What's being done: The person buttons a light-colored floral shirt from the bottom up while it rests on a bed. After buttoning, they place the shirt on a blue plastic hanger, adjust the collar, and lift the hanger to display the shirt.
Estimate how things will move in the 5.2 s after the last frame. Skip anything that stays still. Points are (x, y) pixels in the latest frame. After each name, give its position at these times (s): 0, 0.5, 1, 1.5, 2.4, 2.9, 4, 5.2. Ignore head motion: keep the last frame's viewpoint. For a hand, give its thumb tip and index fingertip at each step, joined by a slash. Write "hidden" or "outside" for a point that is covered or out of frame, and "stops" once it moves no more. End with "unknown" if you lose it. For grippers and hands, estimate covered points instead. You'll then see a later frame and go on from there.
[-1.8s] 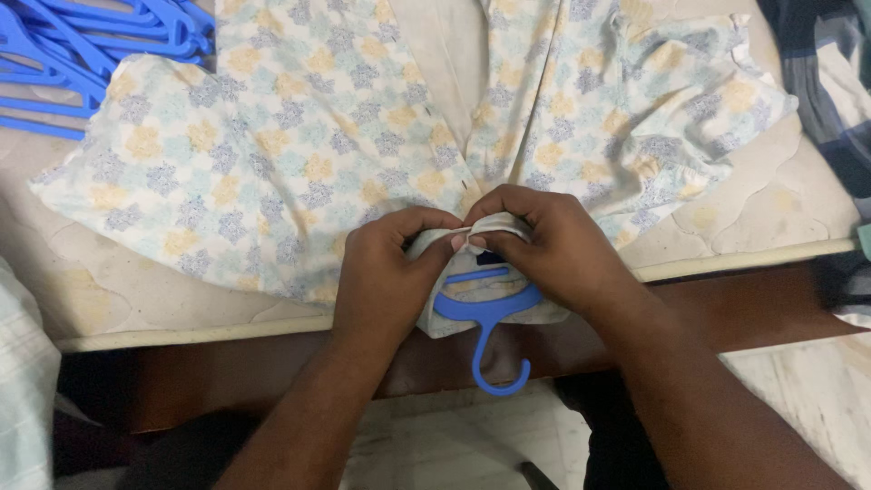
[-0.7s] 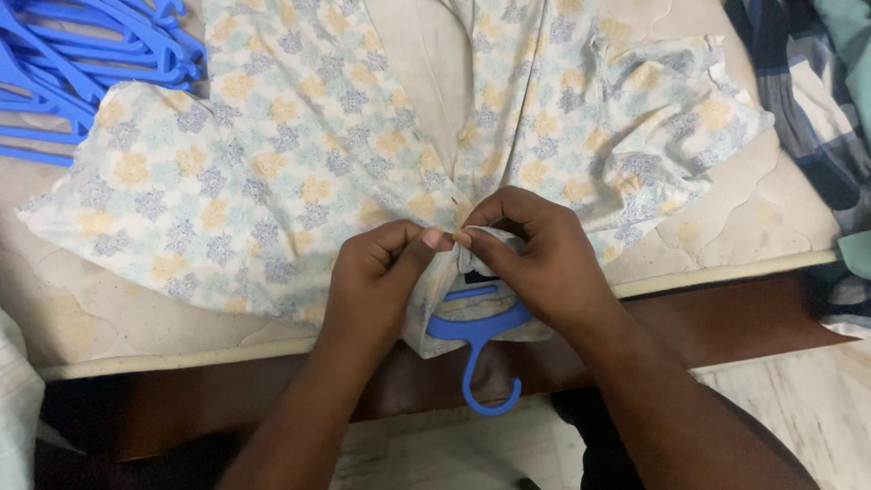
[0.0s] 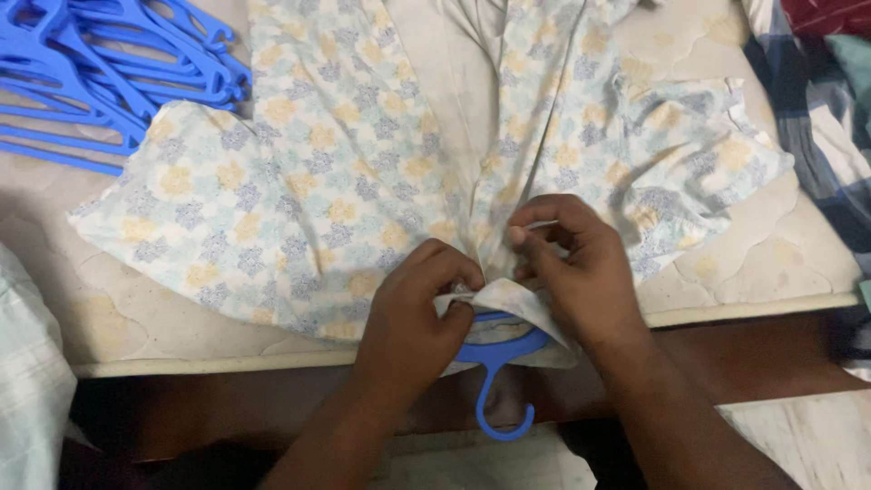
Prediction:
light floral shirt: (435, 188) (429, 189) (429, 187) (430, 185) (418, 194) (418, 192) (420, 198) (422, 199)
left hand: (462, 309)/(470, 288) (504, 350)/(488, 330) (469, 299)/(457, 240) (486, 289)/(450, 273) (448, 264)/(452, 268) (454, 279)/(454, 274) (459, 264)/(458, 266) (465, 266)/(467, 271)
right hand: (515, 239)/(518, 225) (493, 286)/(482, 251) (486, 287)/(478, 249) (483, 281)/(482, 254) (485, 263)/(485, 249) (481, 270)/(470, 252) (473, 270)/(477, 262) (481, 272)/(484, 261)

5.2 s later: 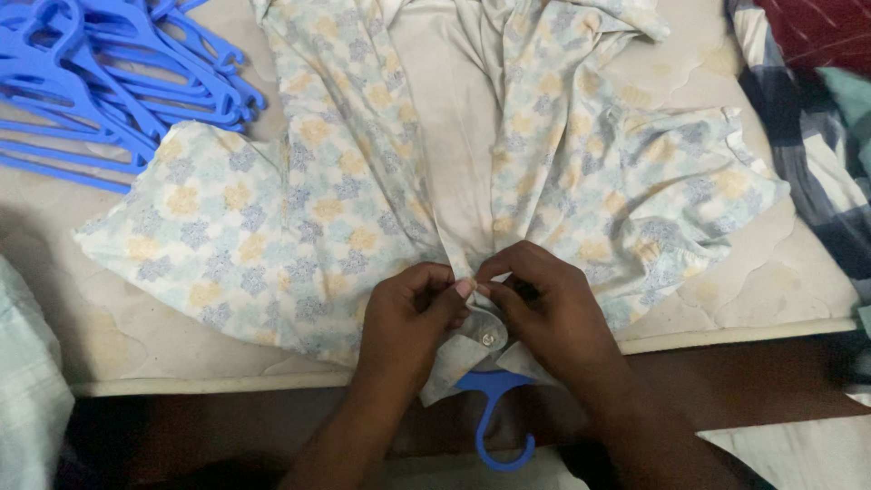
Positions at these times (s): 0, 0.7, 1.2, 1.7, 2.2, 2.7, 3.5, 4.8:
light floral shirt: (425, 218) (424, 218) (427, 219) (428, 222) (433, 225) (435, 226) (444, 224) (451, 224)

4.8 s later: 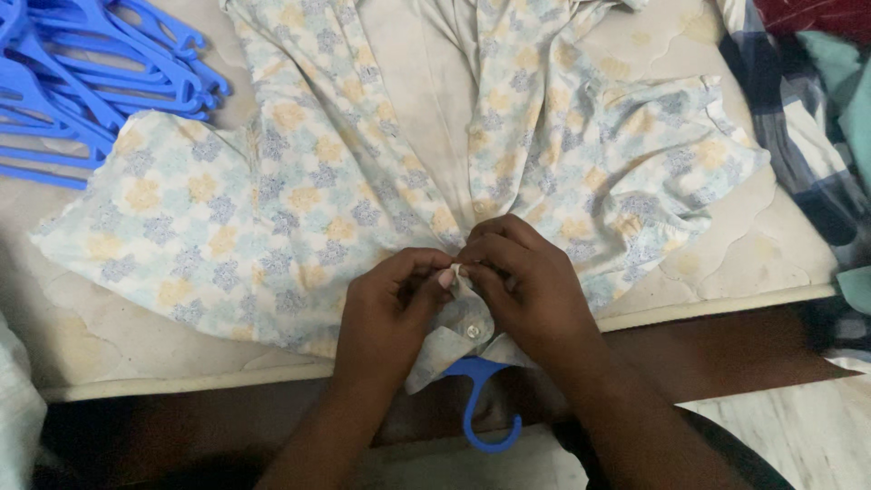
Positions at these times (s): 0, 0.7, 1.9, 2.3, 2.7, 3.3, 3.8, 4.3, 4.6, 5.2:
light floral shirt: (429, 207) (429, 211) (427, 211) (423, 217) (417, 218) (406, 221) (408, 217) (409, 210) (401, 197) (396, 211)
blue plastic hanger: (479, 367) (479, 367) (490, 394) (484, 410) (479, 412) (479, 413) (486, 416) (483, 415) stops
left hand: (450, 277)/(453, 266) (447, 291)/(442, 272) (440, 280)/(425, 282) (460, 296)/(434, 292) (446, 296)/(432, 279) (424, 277)/(409, 280) (422, 265)/(427, 252) (425, 250)/(426, 267) (418, 241)/(414, 230) (413, 227)/(407, 227)
right hand: (468, 272)/(465, 258) (464, 283)/(467, 274) (466, 280)/(475, 278) (467, 278)/(479, 277) (470, 273)/(468, 259) (463, 276)/(460, 263) (468, 259)/(475, 232) (459, 246)/(472, 223) (461, 237)/(462, 193) (450, 245)/(444, 232)

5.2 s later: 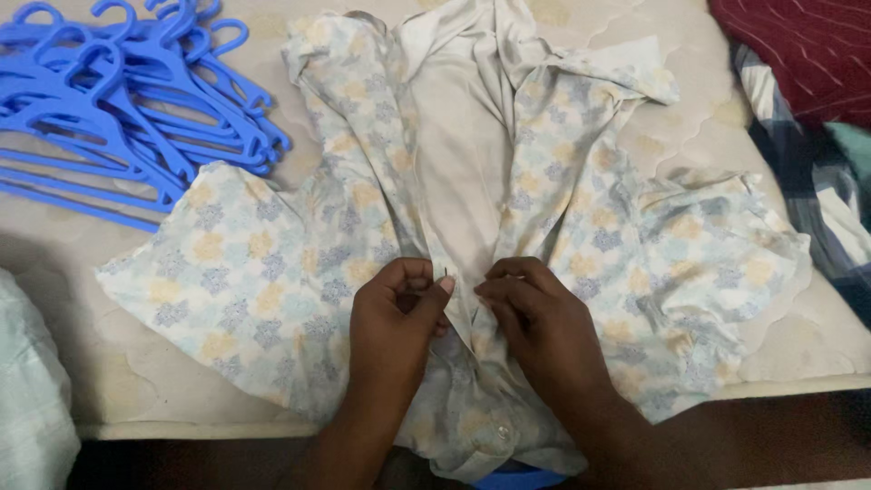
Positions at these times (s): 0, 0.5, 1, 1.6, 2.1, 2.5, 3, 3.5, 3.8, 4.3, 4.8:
light floral shirt: (435, 265) (444, 260) (446, 256) stops
left hand: (451, 282)/(445, 281) (463, 301)/(459, 288) (471, 302)/(470, 300) (470, 300)/(473, 300) (475, 303)/(476, 303) (470, 297)/(471, 299) (470, 297)/(472, 298) (472, 300)/(474, 298) (472, 302)/(470, 301) (473, 299)/(473, 301) (472, 296)/(470, 294)

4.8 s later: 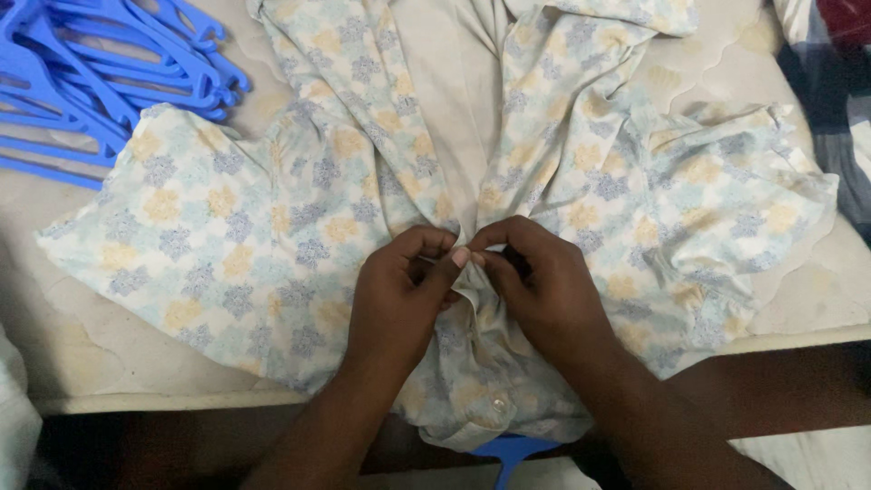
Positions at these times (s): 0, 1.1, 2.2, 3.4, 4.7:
left hand: (465, 253)/(462, 251) (468, 274)/(465, 258) (467, 259)/(458, 265) (469, 263)/(461, 262) (470, 267)/(460, 275)
right hand: (482, 261)/(481, 250) (476, 270)/(452, 226) (477, 261)/(479, 246) (478, 266)/(475, 249) (480, 261)/(483, 247)

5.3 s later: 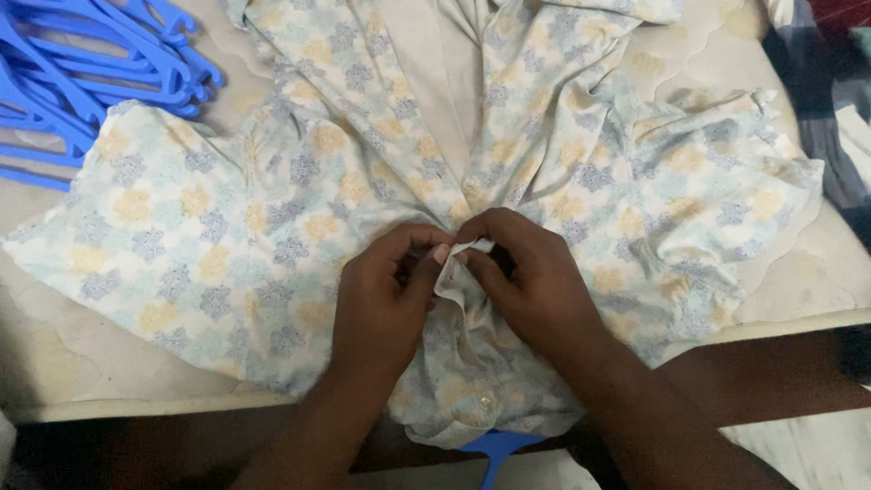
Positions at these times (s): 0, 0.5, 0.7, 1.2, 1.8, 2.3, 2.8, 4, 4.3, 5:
left hand: (449, 250)/(452, 244) (451, 254)/(457, 229) (477, 277)/(459, 220) (463, 314)/(455, 304) (477, 274)/(438, 244) (475, 271)/(436, 265) (449, 264)/(444, 253) (450, 254)/(443, 241) (450, 259)/(443, 235) (438, 258)/(434, 257)
right hand: (464, 258)/(466, 241) (469, 254)/(464, 236) (474, 248)/(466, 233) (479, 251)/(479, 240) (475, 255)/(466, 214) (478, 254)/(473, 222) (475, 242)/(481, 232) (475, 252)/(462, 233) (472, 251)/(461, 236) (461, 256)/(457, 241)

